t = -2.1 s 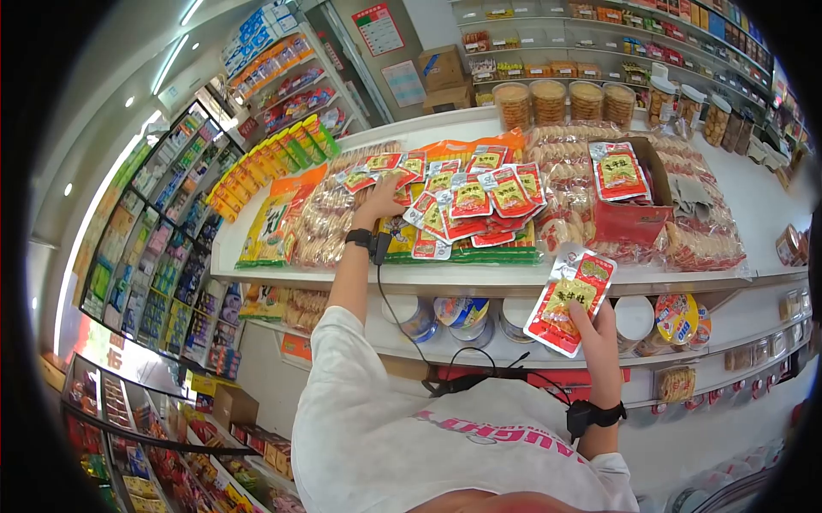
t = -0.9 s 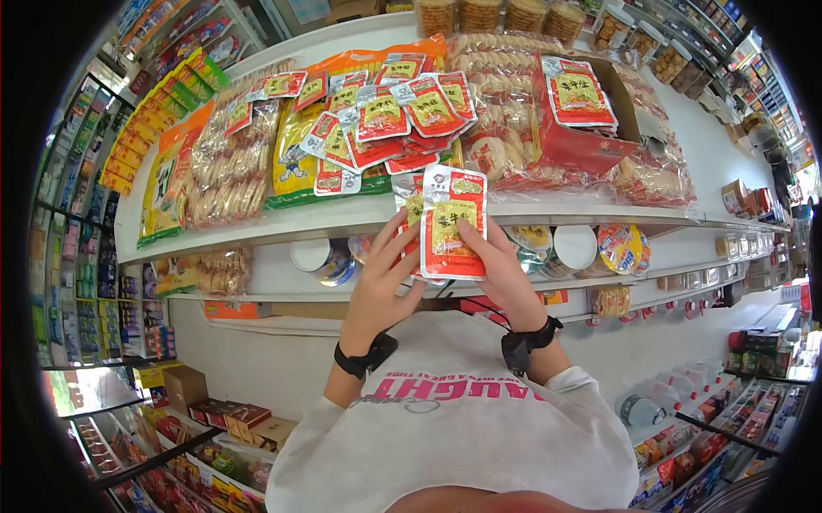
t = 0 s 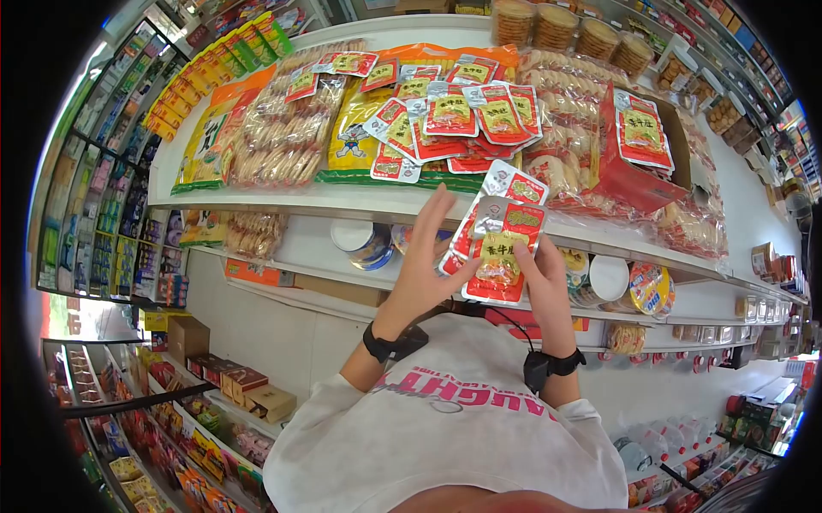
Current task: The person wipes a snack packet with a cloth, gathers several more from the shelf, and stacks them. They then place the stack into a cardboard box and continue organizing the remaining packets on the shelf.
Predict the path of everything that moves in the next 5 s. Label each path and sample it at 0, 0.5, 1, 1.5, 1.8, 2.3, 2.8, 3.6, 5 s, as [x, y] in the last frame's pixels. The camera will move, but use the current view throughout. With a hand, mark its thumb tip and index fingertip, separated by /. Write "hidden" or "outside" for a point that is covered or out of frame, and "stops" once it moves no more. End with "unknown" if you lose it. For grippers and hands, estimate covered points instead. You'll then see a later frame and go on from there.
stack of red snack packets: [502, 251] [486, 254] [483, 251] [494, 261] [495, 258] [469, 257] [469, 237] [462, 258] [685, 117]
red and white snack packet: [495, 205] [488, 203] [480, 202] [476, 200] [479, 205] [472, 198] hidden hidden hidden
left hand: [476, 259]/[458, 201] [482, 262]/[478, 225] [470, 247]/[471, 219] [455, 236]/[465, 248] [461, 248]/[467, 247] [445, 234]/[450, 213] [461, 230]/[438, 190] [449, 222]/[426, 202] [420, 217]/[404, 181]
right hand: [515, 246]/[511, 223] [503, 253]/[513, 218] [499, 253]/[508, 220] [509, 255]/[511, 231] [513, 252]/[511, 233] [490, 255]/[489, 234] [480, 266]/[486, 236] [466, 270]/[473, 242] [686, 133]/[699, 129]

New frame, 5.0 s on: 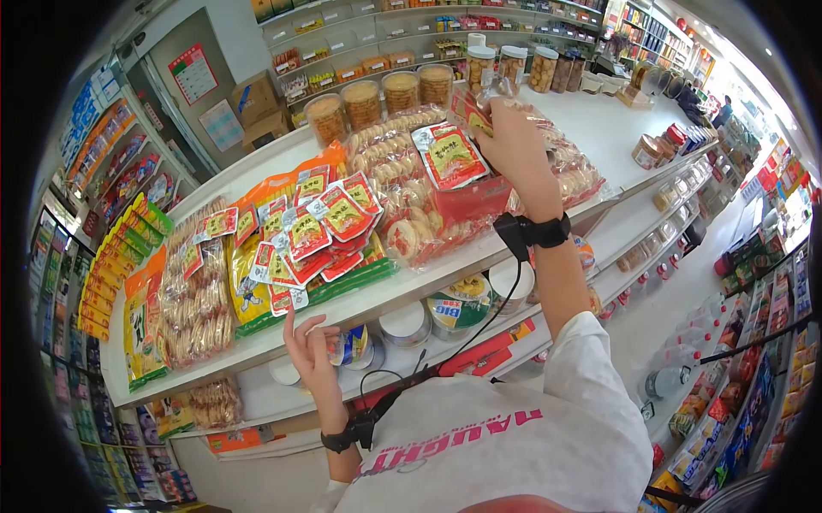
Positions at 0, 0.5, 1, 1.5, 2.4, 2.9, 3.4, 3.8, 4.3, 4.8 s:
stack of red snack packets: [473, 115] [482, 117] [480, 122] [477, 125] [484, 133] stops
red and white snack packet: [193, 259] [193, 259] [193, 259] [193, 259] [193, 259] [193, 259] [191, 260] [219, 280] [346, 272] [375, 282]
red and white snack packet: hidden hidden hidden hidden hidden hidden hidden hidden [147, 361] [164, 344]
left hand: [317, 330]/[293, 308] [314, 333]/[289, 312] [309, 335]/[286, 316] [293, 342]/[273, 324] [256, 343]/[236, 328] [209, 312]/[205, 303] [213, 267]/[209, 274] [223, 300]/[211, 282] [254, 345]/[253, 329] [179, 346]/[170, 355]
right hand: [481, 128]/[492, 115] [483, 126]/[495, 110] [484, 120]/[484, 99] [457, 130]/[470, 112] [510, 146]/[525, 124] [389, 266]/[385, 259] [380, 259]/[384, 242] [376, 276]/[377, 261] [365, 281]/[368, 258] [395, 287]/[397, 270]

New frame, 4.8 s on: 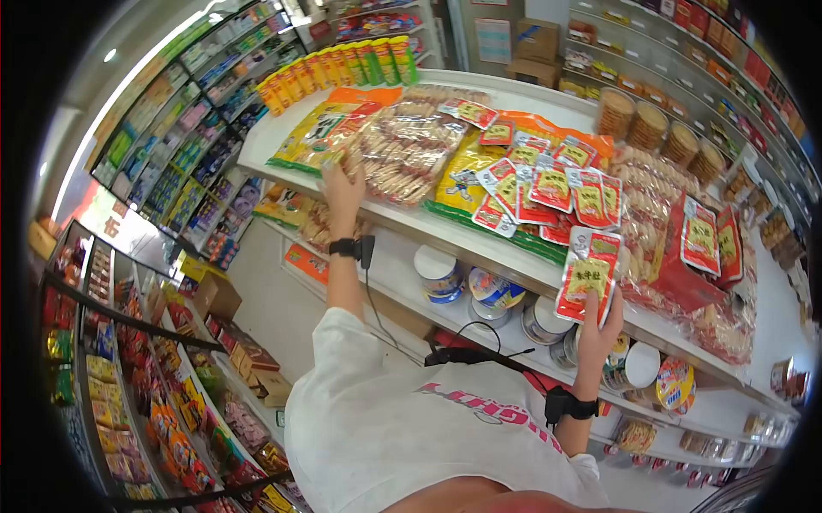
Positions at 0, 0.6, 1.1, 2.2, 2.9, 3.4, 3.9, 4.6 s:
red and white snack packet: [588, 276] [532, 305] [558, 313] [600, 257] [587, 255] [588, 253] [594, 252] hidden
red and white snack packet: [349, 156] [517, 263] [583, 241] [628, 274] [608, 262] [614, 264] [617, 267] [666, 303]
red snack packet with yellow label: [497, 133] [497, 133] [497, 133] [474, 138] [408, 196] [446, 201] [442, 178] [609, 294]
left hand: [358, 168]/[341, 168] [490, 240]/[492, 222] [544, 292]/[560, 287] [473, 144]/[464, 133] [422, 223]/[416, 190] [458, 231]/[461, 199] [450, 199]/[445, 179] [585, 341]/[613, 281]
right hand: [594, 292]/[602, 282] [537, 292]/[539, 279] [583, 301]/[564, 283] [605, 277]/[609, 265] [600, 277]/[605, 267] [602, 277]/[606, 266] [601, 277]/[606, 266] [622, 302]/[618, 285]

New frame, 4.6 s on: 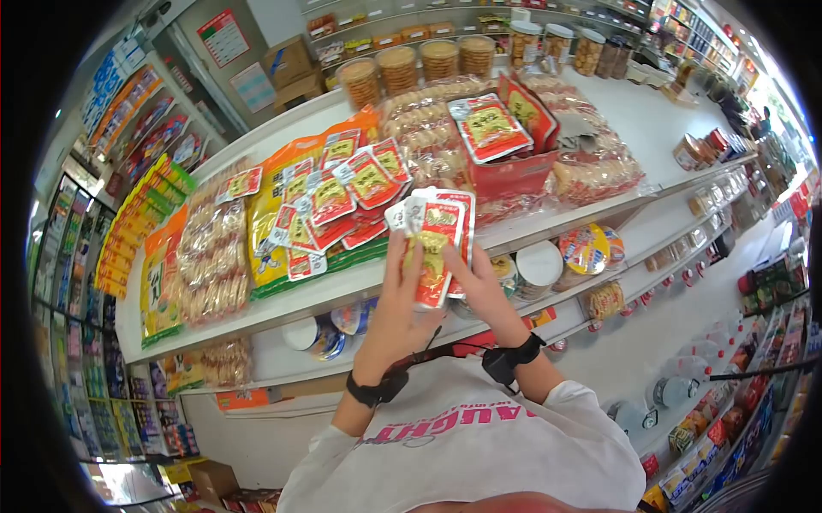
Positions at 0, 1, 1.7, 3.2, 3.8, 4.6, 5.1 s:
stack of red snack packets: [527, 112] [527, 112] [527, 112] [531, 117] [521, 84] [537, 117] [527, 108]
red snack packet with yellow label: [433, 250] [378, 297] [408, 287] [621, 130] [559, 99] [598, 116] [560, 104]
left hand: [443, 307]/[418, 242] [353, 267]/[350, 255] [347, 278]/[344, 258] [548, 159]/[555, 108] [535, 153]/[546, 93] [549, 152]/[533, 95] [541, 145]/[546, 98]
right hand: [445, 249]/[435, 236] [404, 300]/[404, 260] [422, 311]/[420, 268] [608, 149]/[620, 130] [550, 115]/[565, 90] [606, 129]/[612, 104] [569, 104]/[559, 89]

